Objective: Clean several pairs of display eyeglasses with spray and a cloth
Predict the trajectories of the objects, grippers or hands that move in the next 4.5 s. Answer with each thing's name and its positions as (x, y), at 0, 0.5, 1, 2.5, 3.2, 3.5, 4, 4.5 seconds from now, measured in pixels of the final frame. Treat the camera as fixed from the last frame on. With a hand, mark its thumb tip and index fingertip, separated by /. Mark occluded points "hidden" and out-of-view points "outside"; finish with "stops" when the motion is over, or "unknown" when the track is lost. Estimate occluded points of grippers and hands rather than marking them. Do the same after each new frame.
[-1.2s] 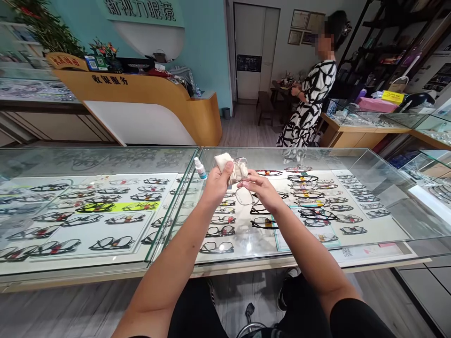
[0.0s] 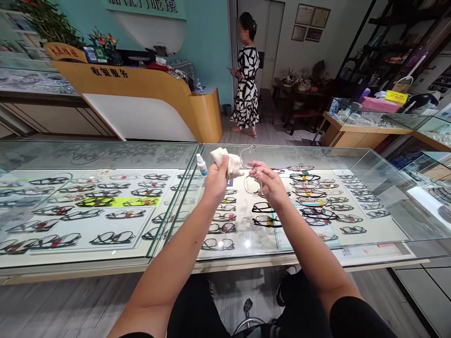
beige cleaning cloth: (227, 161) (226, 164) hidden (173, 122) (182, 125) (182, 125) (182, 127) (164, 127)
clear pink-framed eyeglasses: (252, 177) (259, 170) (254, 176) (253, 118) (264, 112) (265, 110) (268, 115) (258, 113)
left hand: (229, 153)/(233, 159) (236, 166)/(234, 158) (260, 190)/(251, 163) (256, 157)/(195, 91) (249, 143)/(204, 90) (246, 138)/(207, 92) (250, 142)/(209, 91) (239, 138)/(197, 91)
right hand: (256, 171)/(250, 176) (265, 165)/(261, 170) (264, 178)/(264, 186) (276, 155)/(305, 99) (291, 143)/(322, 90) (297, 142)/(326, 88) (296, 147)/(330, 87) (295, 146)/(317, 89)

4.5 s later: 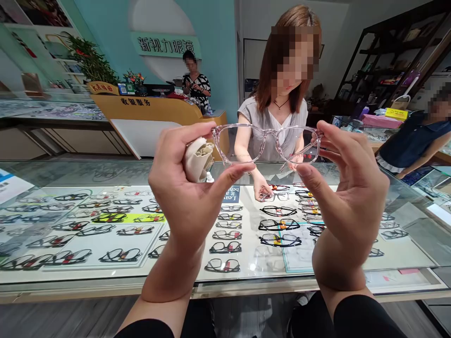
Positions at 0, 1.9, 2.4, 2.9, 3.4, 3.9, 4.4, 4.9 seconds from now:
beige cleaning cloth: (199, 159) (203, 154) (212, 154) (228, 156) (239, 155) (246, 187) stops
clear pink-framed eyeglasses: (267, 145) (263, 134) (272, 143) (284, 145) (283, 151) (265, 182) (263, 183) (266, 185)
left hand: (253, 165)/(222, 131) (246, 166)/(206, 110) (262, 168)/(221, 114) (271, 167)/(240, 121) (273, 167)/(251, 130) (265, 192)/(254, 170) (264, 192)/(256, 172) (266, 193)/(251, 164)

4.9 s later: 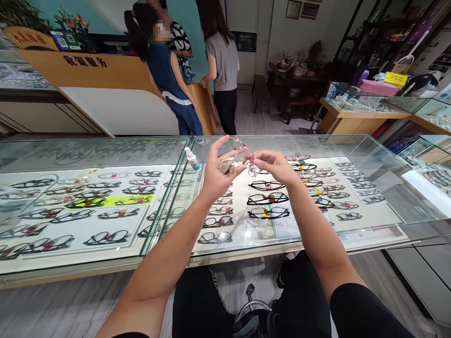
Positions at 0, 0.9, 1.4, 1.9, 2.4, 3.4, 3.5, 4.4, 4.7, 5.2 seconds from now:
beige cleaning cloth: (226, 166) (225, 164) (266, 164) (269, 173) (269, 178) (248, 140) (247, 140) (268, 178) (269, 180) (270, 189)
clear pink-framed eyeglasses: (247, 160) (239, 152) (274, 169) (274, 178) stops
black-framed eyeglasses: (266, 185) (266, 185) (266, 185) (266, 185) (270, 186) (260, 153) (259, 153) (269, 186) stops
left hand: (249, 169)/(231, 136) (239, 156)/(237, 157) (265, 168)/(265, 169) (268, 177)/(266, 177) (268, 186)/(266, 185) (265, 150)/(254, 154) (265, 151)/(254, 154) (268, 188)/(266, 186) (269, 189)/(264, 186) (268, 199)/(264, 195)
right hand: (252, 162)/(251, 164) (246, 161)/(247, 165) (305, 127)/(309, 153) (294, 128)/(301, 153) (292, 130)/(300, 153) (263, 148)/(269, 138) (262, 148)/(269, 139) (299, 130)/(303, 155) stops

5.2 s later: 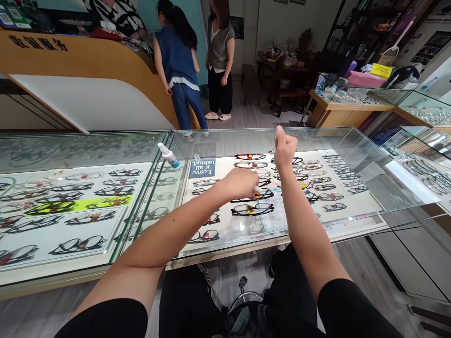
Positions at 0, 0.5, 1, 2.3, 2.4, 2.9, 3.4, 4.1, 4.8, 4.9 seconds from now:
beige cleaning cloth: (255, 186) (257, 187) (262, 203) (249, 162) (249, 162) (224, 140) (203, 163) stops
thin dark eyeglasses with orange tag: (251, 165) (251, 165) (251, 165) (254, 164) (255, 163) (240, 143) (209, 161) (201, 153) (215, 154) (214, 154)
left hand: (252, 197)/(249, 192) (252, 192)/(249, 192) (248, 206)/(249, 208) (249, 164)/(249, 165) (249, 164)/(249, 166) (241, 143)/(240, 146) (225, 160)/(222, 163) (220, 157)/(218, 158) (223, 160)/(220, 162) (223, 159)/(219, 162)
right hand: (281, 125)/(285, 149) (280, 124)/(284, 148) (279, 123)/(285, 148) (275, 125)/(282, 148) (273, 125)/(281, 149) (270, 128)/(275, 149) (218, 159)/(232, 167) (225, 155)/(233, 164) (242, 146)/(245, 143) (240, 146)/(241, 145)

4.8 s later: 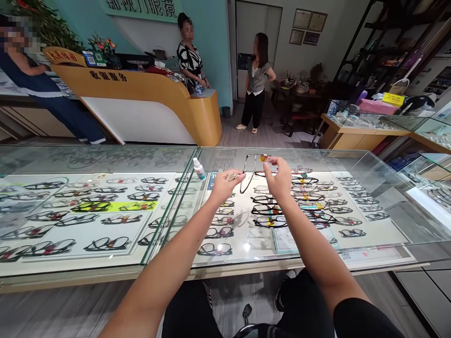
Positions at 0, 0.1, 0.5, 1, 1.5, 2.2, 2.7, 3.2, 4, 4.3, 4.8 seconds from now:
beige cleaning cloth: (231, 177) (230, 176) (231, 176) (225, 173) (225, 175) (224, 180) (228, 182) (225, 180) (227, 184) (232, 183) (231, 189)
thin dark eyeglasses with orange tag: (252, 171) (252, 171) (252, 171) (248, 170) (247, 166) (261, 163) (264, 163) stops
left hand: (248, 175)/(244, 177) (248, 175)/(244, 177) (248, 173)/(243, 176) (240, 167)/(235, 170) (245, 171)/(239, 173) (230, 170)/(233, 166) (226, 162)/(230, 168) (224, 164)/(228, 164) (226, 179)/(228, 164) (234, 179)/(228, 165) (226, 182)/(228, 168)
right hand: (265, 163)/(267, 161) (264, 163)/(264, 163) (253, 170)/(259, 158) (260, 174)/(260, 158) (242, 182)/(243, 170) (250, 174)/(247, 163) stops

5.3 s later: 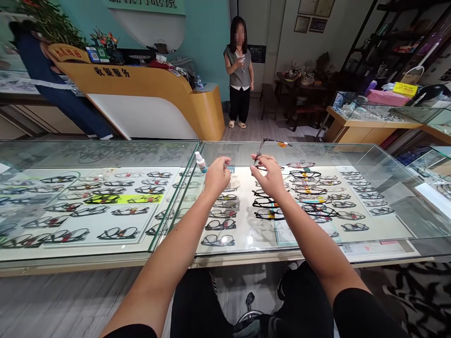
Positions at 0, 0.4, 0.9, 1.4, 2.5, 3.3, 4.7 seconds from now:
thin dark eyeglasses with orange tag: (264, 156) (264, 156) (262, 157) (262, 157) (263, 154) (253, 161) (251, 164)
small white spray bottle: (202, 162) (202, 162) (202, 162) (202, 162) (201, 163) (216, 165) (231, 169)
left hand: (226, 172)/(231, 162) (188, 157)/(188, 150) (181, 155)/(183, 146) (194, 167)/(198, 164) (192, 158)/(189, 148) (200, 143)/(220, 169) (235, 161)/(234, 172)
right hand: (251, 167)/(249, 156) (251, 167)/(249, 157) (252, 168)/(250, 158) (251, 168)/(249, 159) (253, 167)/(249, 158) (248, 168)/(242, 169) (247, 167)/(239, 170)

